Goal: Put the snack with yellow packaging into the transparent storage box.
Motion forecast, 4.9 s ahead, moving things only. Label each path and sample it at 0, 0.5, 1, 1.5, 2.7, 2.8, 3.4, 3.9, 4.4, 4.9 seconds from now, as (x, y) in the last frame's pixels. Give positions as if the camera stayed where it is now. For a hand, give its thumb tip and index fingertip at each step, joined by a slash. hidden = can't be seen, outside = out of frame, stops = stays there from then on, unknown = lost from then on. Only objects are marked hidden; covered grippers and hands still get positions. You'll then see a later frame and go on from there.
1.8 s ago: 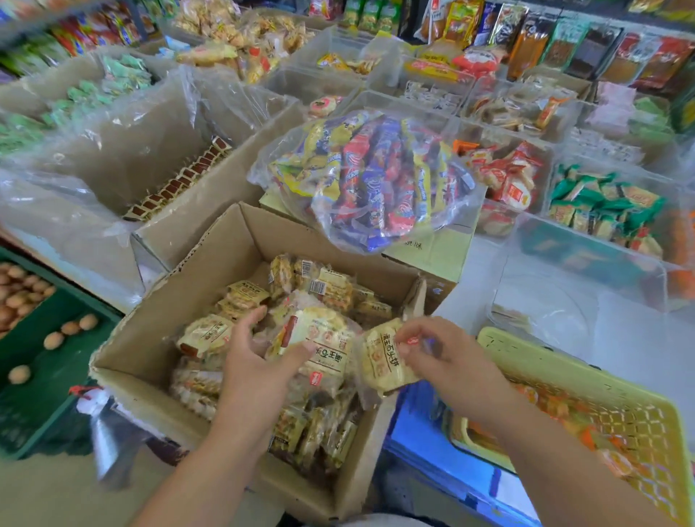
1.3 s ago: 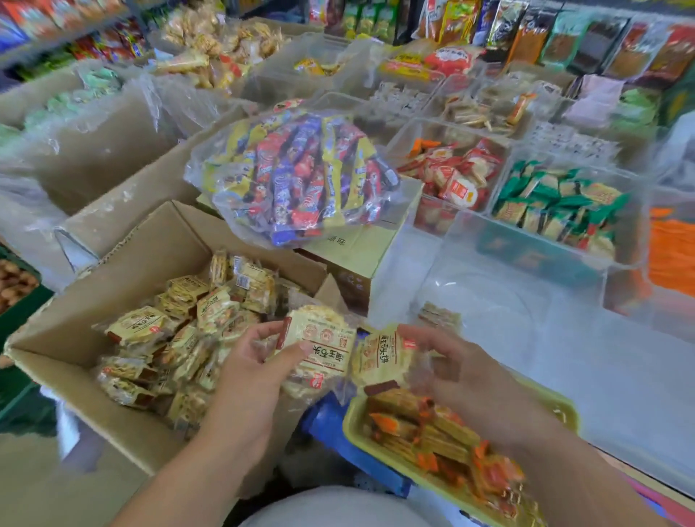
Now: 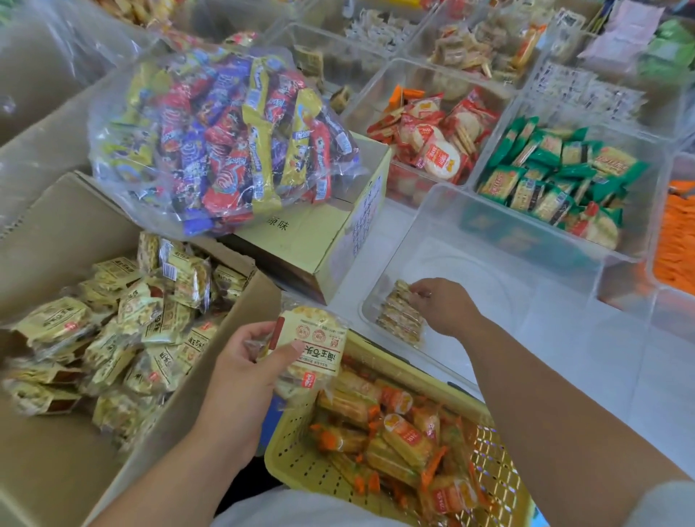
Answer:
yellow stone-cake snack packet: (404, 294) (433, 277) (433, 277) (433, 277) (433, 277) (433, 277) (433, 277) (443, 278) (439, 272) (416, 293)
yellow stone-cake snack packet: (308, 348) (312, 343) (338, 362) (428, 280) (400, 302) (416, 299) stops
yellow stone-cake snack packet: hidden hidden (320, 406) (340, 353) (327, 344) (340, 347) (466, 320) (521, 317) (513, 317) (509, 316)
left hand: (299, 347)/(286, 325) (299, 346)/(289, 329) (327, 352)/(326, 329) (314, 322)/(328, 314) (308, 324)/(312, 324) (314, 326)/(317, 326) (487, 360)/(482, 335) (438, 280)/(446, 263) (430, 278)/(448, 254) (420, 282)/(430, 280)
right hand: (413, 294)/(411, 288) (373, 329)/(371, 294) (333, 415)/(337, 341) (446, 289)/(437, 273) (400, 304)/(393, 297) (382, 321)/(380, 305) (481, 283)/(441, 293) (519, 301)/(524, 309) (512, 310)/(516, 308) (507, 306)/(502, 310)

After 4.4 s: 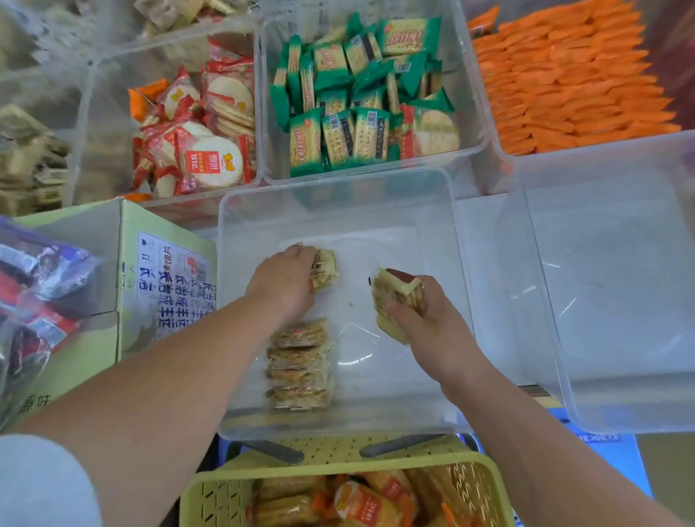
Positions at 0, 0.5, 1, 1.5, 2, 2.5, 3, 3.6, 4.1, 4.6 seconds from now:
yellow stone-cake snack packet: (321, 268) (308, 312) (281, 325) stops
yellow stone-cake snack packet: (396, 301) (392, 302) (330, 247) (285, 301) (275, 311) hidden hidden hidden hidden hidden
left hand: (306, 293)/(311, 249) (289, 316)/(304, 299) (291, 345)/(297, 318) (260, 358)/(236, 310) (265, 378)/(214, 329) outside/(96, 476) outside outside outside outside
right hand: (389, 295)/(395, 285) (382, 294)/(384, 296) (328, 257)/(325, 239) (280, 306)/(282, 288) (263, 359)/(272, 292) (233, 398)/(236, 316) outside outside outside outside

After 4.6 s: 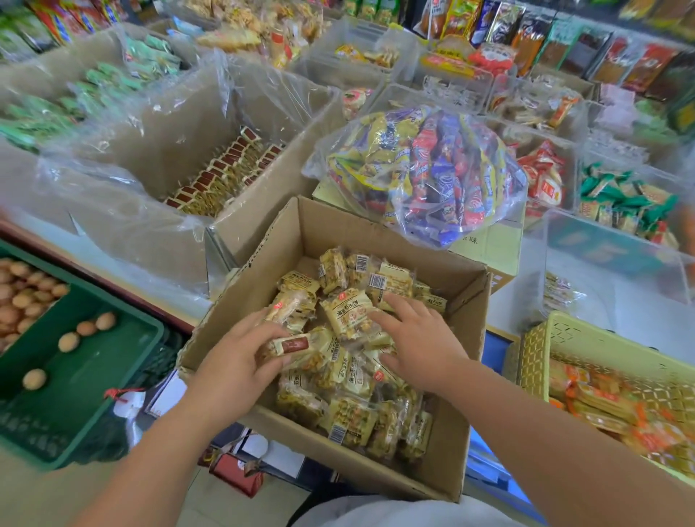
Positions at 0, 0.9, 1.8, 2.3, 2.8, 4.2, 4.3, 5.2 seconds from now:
yellow stone-cake snack packet: (350, 313) (363, 321) (543, 332) (652, 304) (598, 255) (567, 262) (578, 258) (578, 258)
yellow stone-cake snack packet: (293, 348) (301, 343) (497, 340) (603, 305) (601, 266) (591, 275) (584, 276) (623, 263)
left hand: (287, 359)/(292, 342) (296, 354)/(285, 339) (494, 333)/(480, 326) (602, 291)/(568, 288) (587, 258)/(582, 259) (575, 269)/(563, 271) (573, 270)/(553, 274) (620, 262)/(602, 273)
right hand: (379, 353)/(368, 307) (382, 313)/(372, 304) (588, 337)/(543, 349) (675, 305)/(637, 288) (603, 255)/(606, 246) (562, 259)/(555, 253) (583, 255)/(568, 247) (625, 283)/(618, 258)

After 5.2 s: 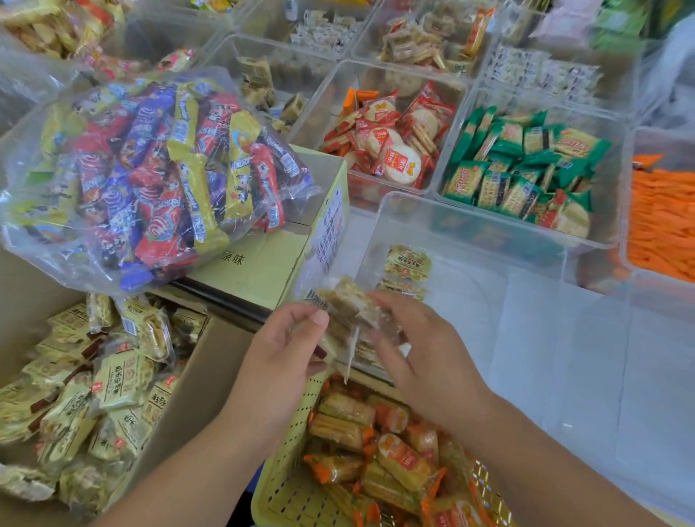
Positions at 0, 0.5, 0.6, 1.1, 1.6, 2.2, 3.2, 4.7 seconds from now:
yellow stone-cake snack packet: (354, 306) (418, 241) (413, 250) (403, 259) (402, 258) (410, 258) (410, 258) hidden
yellow stone-cake snack packet: (329, 337) (328, 296) (327, 295) (324, 299) (321, 300) (363, 326) (398, 311) (397, 254)
left hand: (323, 314)/(332, 321) (329, 304)/(326, 300) (326, 310)/(324, 302) (323, 314)/(322, 305) (312, 311)/(310, 294) (350, 352)/(375, 279) (365, 322)/(377, 297) (375, 330)/(348, 277)
right hand: (371, 331)/(360, 295) (425, 255)/(425, 243) (424, 263)/(421, 251) (406, 262)/(403, 255) (397, 261)/(406, 247) (368, 352)/(360, 275) (436, 311)/(412, 292) (397, 254)/(396, 240)

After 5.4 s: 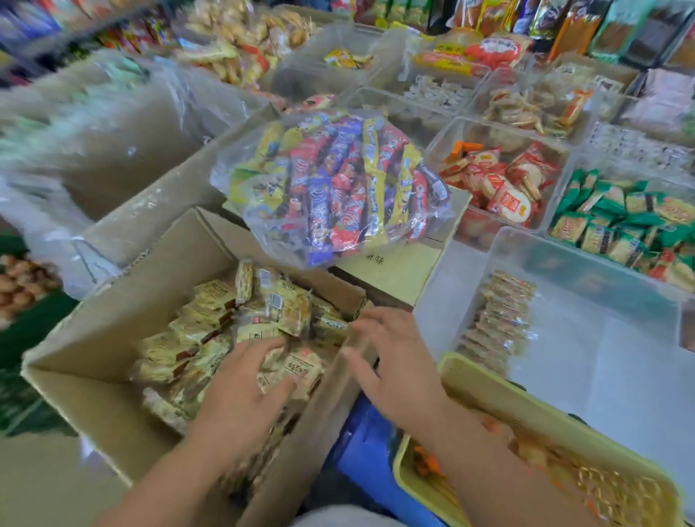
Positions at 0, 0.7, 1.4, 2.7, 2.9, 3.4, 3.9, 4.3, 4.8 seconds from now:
yellow stone-cake snack packet: (300, 371) (300, 371) (292, 372) (265, 336) (305, 342) (494, 327) (534, 259) (505, 269) (507, 268)
yellow stone-cake snack packet: hidden hidden (180, 341) (175, 395) (240, 409) (445, 373) (487, 350) (489, 346) (484, 344)
left hand: (297, 375)/(289, 340) (220, 393)/(231, 338) (177, 332)/(199, 307) (148, 392)/(218, 355) (214, 420)/(274, 365) (437, 365)/(452, 336) (473, 342)/(488, 332) (482, 337)/(482, 331) (475, 339)/(483, 326)
right hand: (347, 346)/(349, 328) (258, 407)/(277, 394) (257, 405)/(279, 394) (242, 415)/(242, 331) (293, 405)/(296, 359) (522, 342)/(518, 326) (555, 269)/(550, 255) (527, 276)/(517, 269) (520, 267)/(515, 283)

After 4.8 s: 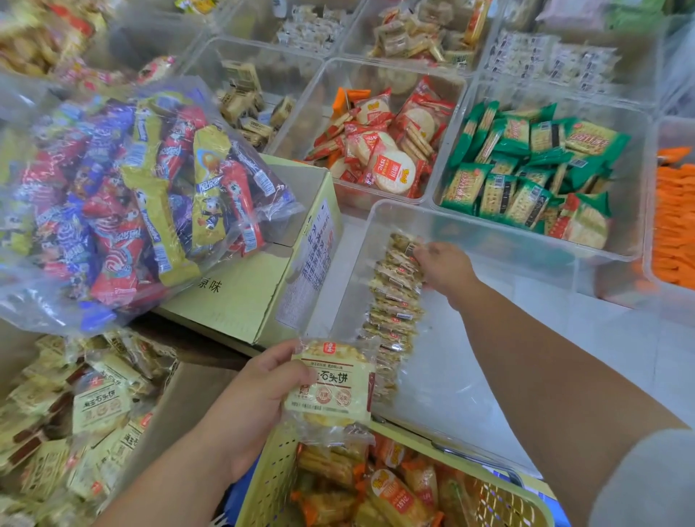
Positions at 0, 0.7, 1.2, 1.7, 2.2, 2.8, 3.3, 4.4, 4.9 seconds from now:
yellow stone-cake snack packet: (331, 386) (327, 371) (319, 355) (376, 297) (406, 292) (391, 305) (380, 294) (358, 335) (354, 333)
yellow stone-cake snack packet: hidden hidden (349, 378) (436, 343) (466, 237) (412, 241) (407, 241) stops
left hand: (320, 381)/(332, 360) (315, 371)/(319, 354) (374, 402)/(330, 311) (381, 307)/(379, 277) (413, 284)/(419, 261) (403, 293)/(403, 283) (383, 281)/(392, 266) (354, 315)/(345, 322) (349, 313)/(345, 316)
right hand: (415, 245)/(415, 262) (407, 247)/(432, 241) (388, 334)/(369, 334) (451, 347)/(442, 325) (480, 249)/(472, 227) (437, 253)/(421, 245) (416, 235)/(425, 229) (403, 226)/(417, 259) (415, 259)/(427, 251)

